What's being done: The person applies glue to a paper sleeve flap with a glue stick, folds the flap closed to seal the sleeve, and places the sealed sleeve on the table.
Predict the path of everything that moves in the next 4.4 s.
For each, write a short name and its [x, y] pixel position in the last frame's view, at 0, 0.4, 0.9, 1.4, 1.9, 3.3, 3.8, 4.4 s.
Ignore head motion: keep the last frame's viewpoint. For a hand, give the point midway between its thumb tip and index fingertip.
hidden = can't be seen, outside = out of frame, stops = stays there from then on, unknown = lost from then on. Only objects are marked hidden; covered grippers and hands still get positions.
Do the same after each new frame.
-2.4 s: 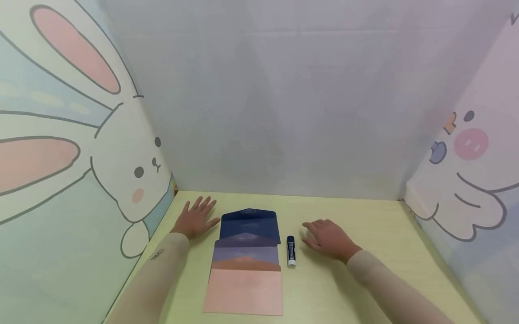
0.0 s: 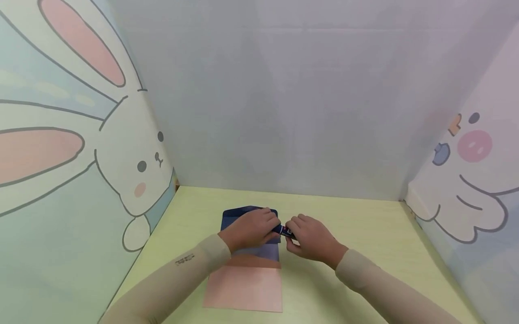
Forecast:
navy and white glue stick: [290, 235] [290, 233] [291, 229] [290, 227] [289, 227] [303, 225] stops
left hand: [278, 235] [278, 235] [280, 234] [279, 232] [279, 230] [196, 217] [193, 226] [194, 225]
right hand: [289, 238] [289, 240] [292, 235] [291, 232] [291, 231] [308, 233] stops

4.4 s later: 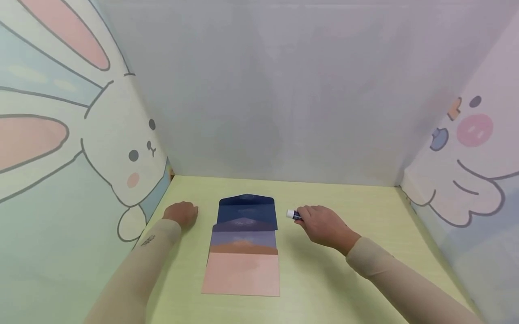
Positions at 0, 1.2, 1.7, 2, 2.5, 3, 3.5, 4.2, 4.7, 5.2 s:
navy and white glue stick: [298, 216] [293, 201] [285, 201] [285, 201] [286, 201] [284, 202] [282, 204] [287, 202] stops
left hand: [190, 215] [257, 204] [287, 219] [287, 218] [288, 219] [287, 220] [284, 221] [290, 218] [287, 221] [288, 222]
right hand: [302, 223] [290, 203] [281, 203] [281, 204] [281, 204] [281, 206] [279, 208] [283, 204] stops

